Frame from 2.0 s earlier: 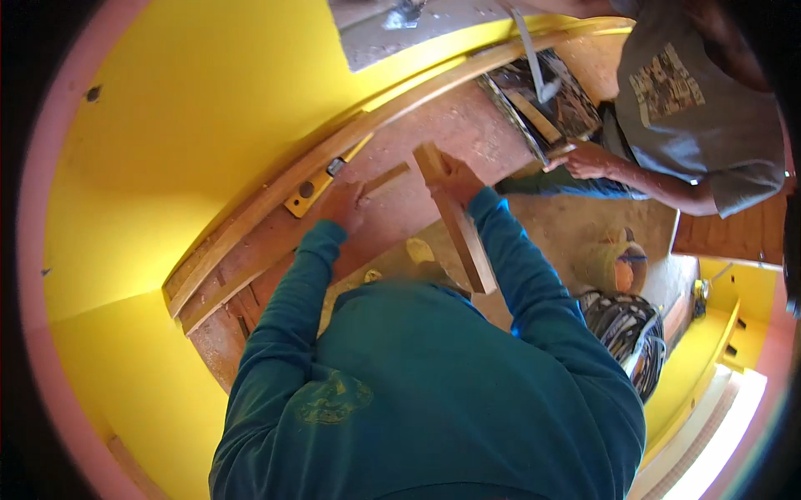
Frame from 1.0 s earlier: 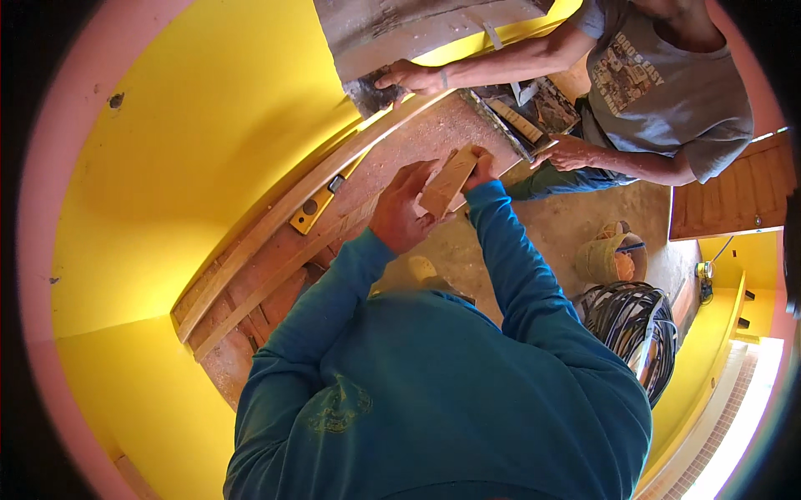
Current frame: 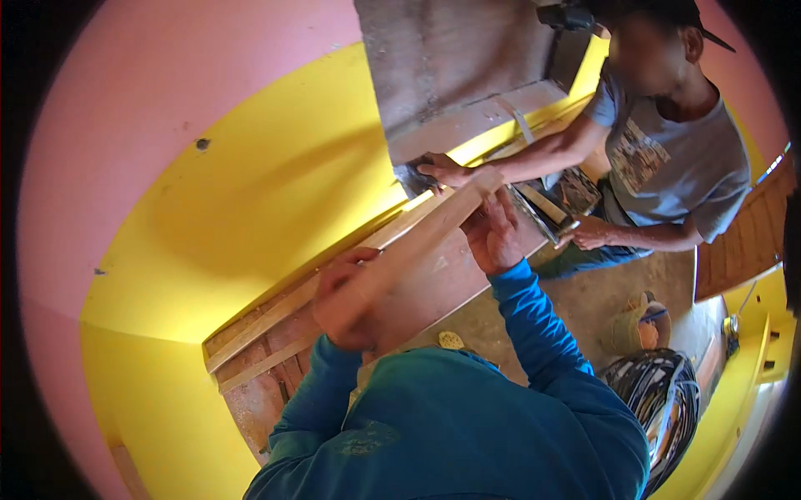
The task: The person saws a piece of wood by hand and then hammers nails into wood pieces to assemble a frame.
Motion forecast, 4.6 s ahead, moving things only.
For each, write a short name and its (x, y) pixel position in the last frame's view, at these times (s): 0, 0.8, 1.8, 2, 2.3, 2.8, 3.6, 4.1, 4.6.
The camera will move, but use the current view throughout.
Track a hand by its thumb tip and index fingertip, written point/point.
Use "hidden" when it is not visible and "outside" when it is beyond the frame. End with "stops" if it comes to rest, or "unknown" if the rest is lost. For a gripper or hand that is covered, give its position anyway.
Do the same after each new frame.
short thick wooden batten: (409, 245) (417, 147) (500, 264) (498, 255) stops
left hand: (377, 294)/(358, 257) (450, 169)/(429, 120) (369, 322)/(360, 298) (367, 322)/(358, 302) (360, 325)/(347, 309) (405, 390)/(402, 386) (322, 399)/(304, 387) (297, 418)/(271, 409) (322, 346)/(304, 326)
right hand: (494, 190)/(484, 167) (380, 60)/(369, 59) (477, 262)/(462, 241) (476, 258)/(457, 242) (477, 270)/(461, 241) (520, 310)/(520, 299) (524, 369)/(526, 366) (560, 445)/(563, 441) (538, 419)/(538, 417)

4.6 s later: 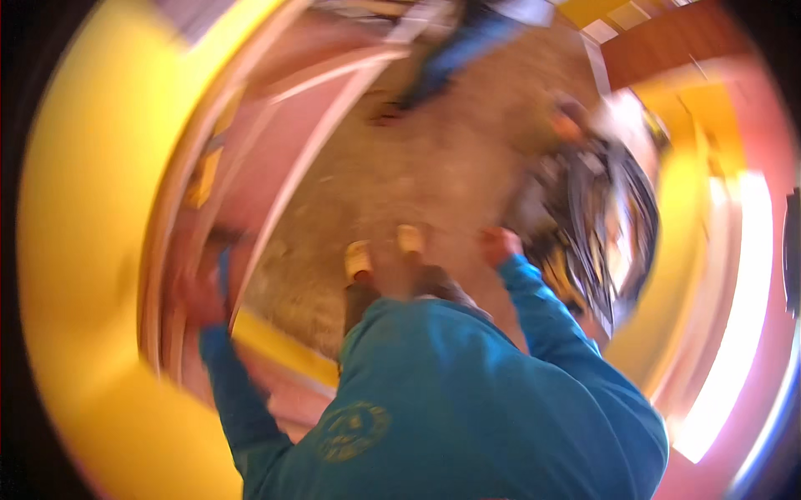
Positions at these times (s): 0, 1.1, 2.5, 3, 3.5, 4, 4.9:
long wooden strip with protruding nails: (210, 200) (210, 200) (210, 200) (224, 230) (328, 52) (364, 112) (425, 164)
claw hammer with wooden handle: (259, 415) (259, 415) (259, 415) (259, 415) (259, 415) (259, 415) (289, 452)
left hand: (215, 274)/(189, 266) (400, 243)/(405, 231) (284, 288)/(271, 289) (202, 267)/(190, 250) (259, 271)/(223, 241) (311, 313)/(284, 322) (311, 442)/(314, 438)
right hand: (480, 236)/(480, 234) (482, 359)/(481, 356) (512, 236)/(510, 233) (494, 242)/(496, 240) outside (330, 103)/(327, 71) (468, 111)/(465, 114)

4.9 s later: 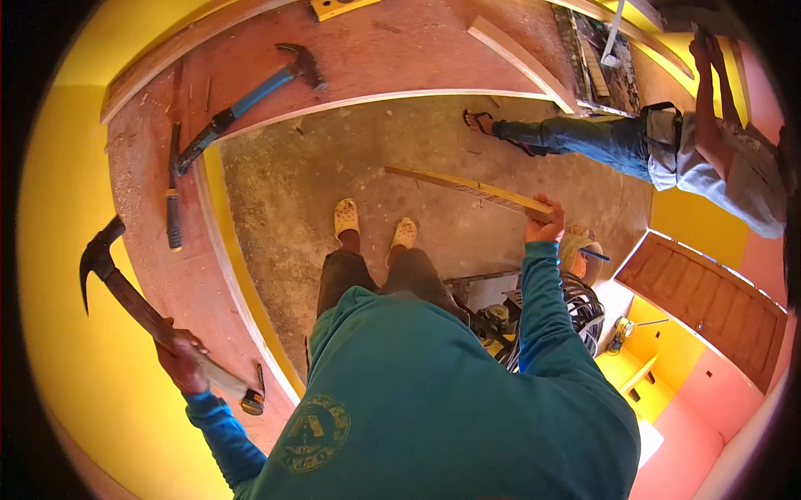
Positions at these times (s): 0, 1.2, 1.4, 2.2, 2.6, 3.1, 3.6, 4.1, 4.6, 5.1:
short thick wooden batten: (526, 62) (526, 62) (526, 62) (526, 62) (526, 62) (506, 59) outside (436, 14) (435, 17) (414, 32)
long wooden strip with protruding nails: (473, 189) (487, 206) (466, 176) (422, 110) (426, 107) (426, 107) (426, 107) (428, 110) (425, 107) (422, 115)
claw hammer with wooden handle: (150, 319) (446, 235) (389, 241) (312, 207) (369, 64) (392, 50) (391, 50) (390, 50) (390, 50) hidden
left hand: (176, 323)/(180, 319) (424, 251)/(418, 236) (365, 260)/(355, 246) (317, 255)/(299, 231) (346, 102)/(342, 68) (362, 70)/(350, 49) (433, 74)/(429, 53) (436, 72)/(426, 59) (439, 74)/(430, 66) (414, 79)/(405, 64)
right hand: (554, 199)/(548, 197) (537, 205)/(542, 214) (493, 167)/(500, 166) (431, 98)/(436, 69) (447, 114)/(476, 66) (494, 74)/(501, 55) (451, 10)/outside (448, 93)/(433, 80) (451, 80)/(435, 74) (495, 84)/(494, 79)

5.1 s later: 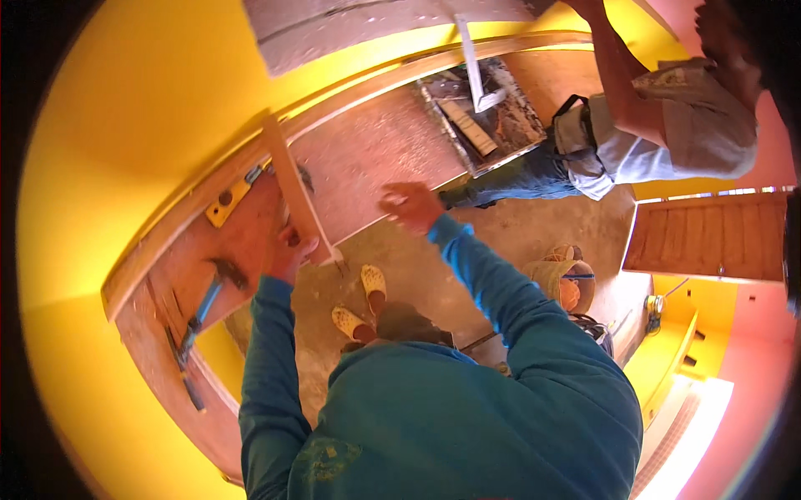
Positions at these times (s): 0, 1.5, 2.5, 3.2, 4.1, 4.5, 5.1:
short thick wooden batten: (297, 190) (286, 217) (305, 180) (295, 186) (287, 195) stops
claw hammer with wooden handle: hidden (267, 278) (273, 262) (273, 262) (260, 248) (259, 313) (281, 342)
left hand: (313, 237)/(305, 220) (262, 310)/(255, 304) (308, 171)/(317, 179) (305, 175)/(313, 181) (257, 278)/(239, 269) (270, 352)/(252, 346) (307, 362)/(280, 347)
right hand: (382, 201)/(385, 190) (497, 83)/(498, 84) (341, 242)/(342, 231) (337, 241)/(338, 236) (338, 226)/(337, 220) (328, 229)/(323, 221) (325, 231)/(322, 224)

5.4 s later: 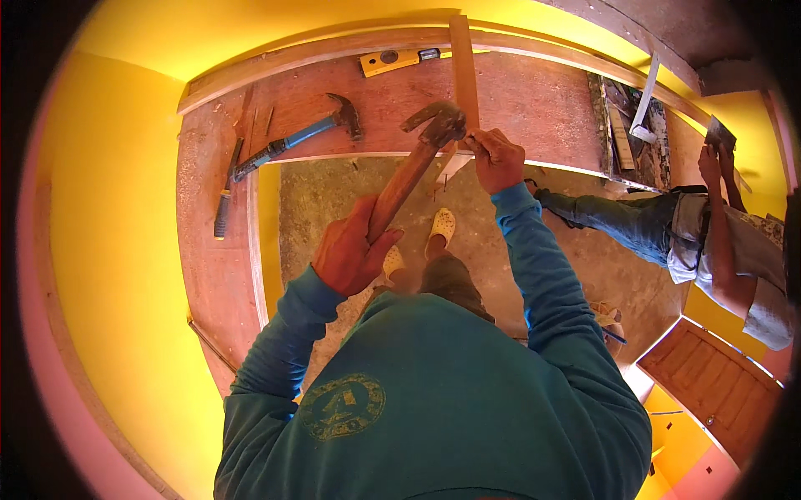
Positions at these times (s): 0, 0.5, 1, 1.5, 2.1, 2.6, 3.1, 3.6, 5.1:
claw hammer with wooden handle: (398, 190) (429, 188) (385, 196) (405, 192) (401, 197) (416, 191) (427, 190) (409, 182) (435, 156)
left hand: (399, 232)/(380, 199) (411, 225)/(397, 192) (388, 235)/(371, 215) (411, 227)/(394, 212) (407, 228)/(391, 214) (405, 230)/(393, 195) (392, 225)/(388, 188) (383, 210)/(380, 175) (405, 204)/(397, 176)
right hand: (472, 136)/(472, 129) (472, 139)/(473, 133) (487, 106)/(487, 101) (463, 91)/(454, 105) (465, 94)/(459, 107) (466, 99)/(458, 102) (451, 104)/(448, 101) (446, 104)/(444, 109) (462, 97)/(457, 103)

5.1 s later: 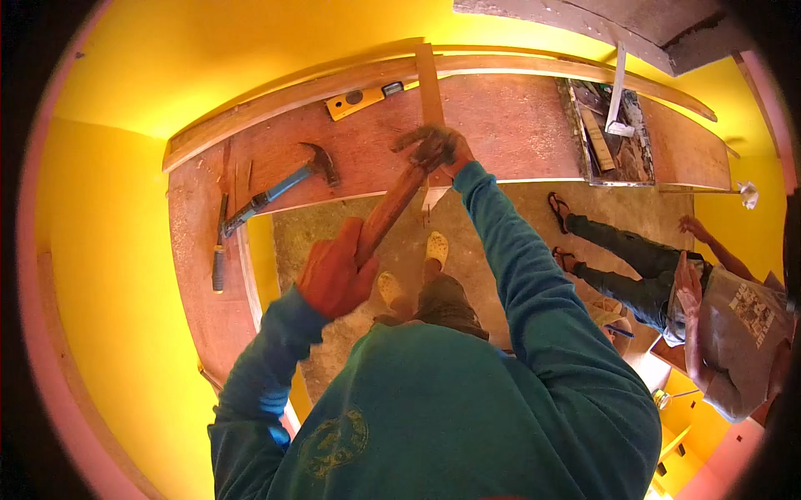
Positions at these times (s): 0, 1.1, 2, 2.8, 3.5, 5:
claw hammer with wooden handle: (392, 209) (380, 222) (344, 260) (357, 262) (379, 223) (344, 312)
left hand: (373, 256)/(362, 230) (366, 253)/(357, 228) (353, 287)/(337, 274) (361, 287)/(357, 258) (381, 258)/(365, 240) (344, 333)/(331, 328)
right hand: (425, 125)/(421, 131) (410, 148)/(412, 141) (615, 125)/(617, 123) (639, 123)/(641, 114) (514, 174)/(508, 172) (490, 179)/(497, 172)

